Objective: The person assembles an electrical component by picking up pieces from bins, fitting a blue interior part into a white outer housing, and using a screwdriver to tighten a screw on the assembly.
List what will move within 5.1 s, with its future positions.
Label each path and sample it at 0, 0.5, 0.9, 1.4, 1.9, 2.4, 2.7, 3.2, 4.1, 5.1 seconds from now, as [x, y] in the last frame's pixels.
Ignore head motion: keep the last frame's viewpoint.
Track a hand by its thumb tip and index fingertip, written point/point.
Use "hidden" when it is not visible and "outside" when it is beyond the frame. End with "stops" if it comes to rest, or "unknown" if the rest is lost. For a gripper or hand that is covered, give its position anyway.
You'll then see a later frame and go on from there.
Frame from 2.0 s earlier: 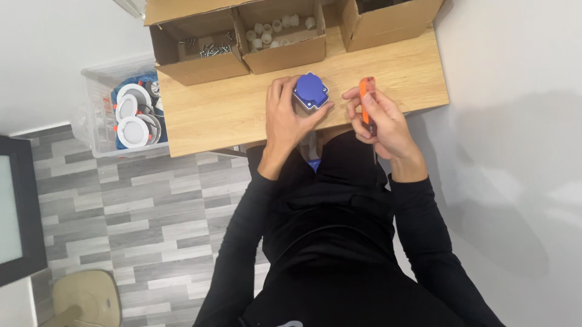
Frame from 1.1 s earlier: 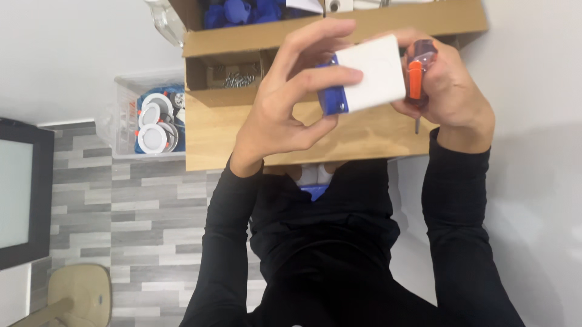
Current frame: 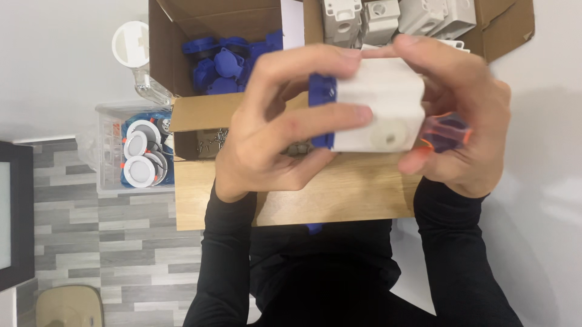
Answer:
white socket housing with blue cap: [366, 105] [370, 125] [367, 123] [366, 136] [366, 131] [357, 146] [354, 142] [359, 158] [369, 156] [366, 149]
orange-handled screwdriver: [445, 132] [453, 163] [451, 162] [447, 166] [438, 158] [439, 189] [442, 179] [444, 206] [451, 176] [443, 194]
left hand: [337, 121]/[360, 111] [369, 203]/[357, 58] [369, 172]/[357, 96] [369, 195]/[342, 54] [366, 176]/[352, 114] [357, 200]/[345, 85] [363, 193]/[341, 104] [361, 229]/[350, 93] [361, 187]/[359, 144] [345, 218]/[349, 82]
right hand: [411, 168]/[408, 45] [387, 180]/[403, 107] [384, 187]/[428, 61] [389, 176]/[421, 109] [387, 190]/[414, 73] [395, 182]/[403, 136] [378, 203]/[424, 96] [400, 169]/[413, 149] [412, 210]/[423, 87] [389, 181]/[406, 145]

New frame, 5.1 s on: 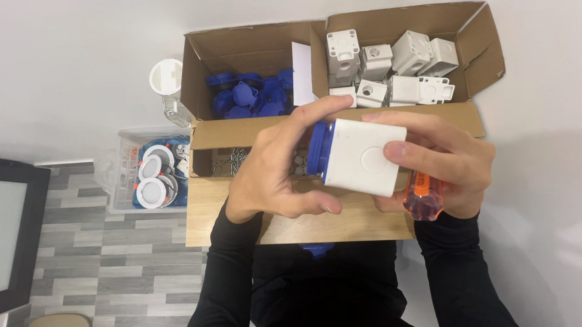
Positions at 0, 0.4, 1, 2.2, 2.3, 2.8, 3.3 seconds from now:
white socket housing with blue cap: [357, 156] [352, 160] [352, 152] [342, 132] [345, 132] [351, 148] [340, 146]
orange-handled screwdriver: [423, 194] [417, 199] [433, 178] [409, 179] [410, 175] [414, 195] [403, 196]
left hand: [340, 211]/[343, 104] [349, 204]/[346, 112] [352, 198]/[341, 114] [341, 165]/[326, 94] [346, 167]/[330, 98] [357, 194]/[345, 107] [343, 190]/[335, 101]
right hand: [378, 185]/[390, 154] [385, 190]/[384, 163] [393, 206]/[419, 107] [352, 171]/[393, 116] [361, 179]/[402, 105] [374, 180]/[386, 150] [365, 162]/[385, 155]

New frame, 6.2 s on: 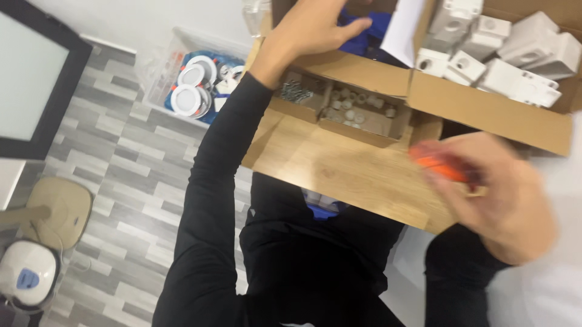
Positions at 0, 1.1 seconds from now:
orange-handled screwdriver: [447, 167] [408, 174]
left hand: [363, 23]/[354, 5] [305, 33]/[308, 36]
right hand: [431, 176]/[434, 149] [398, 172]/[407, 159]

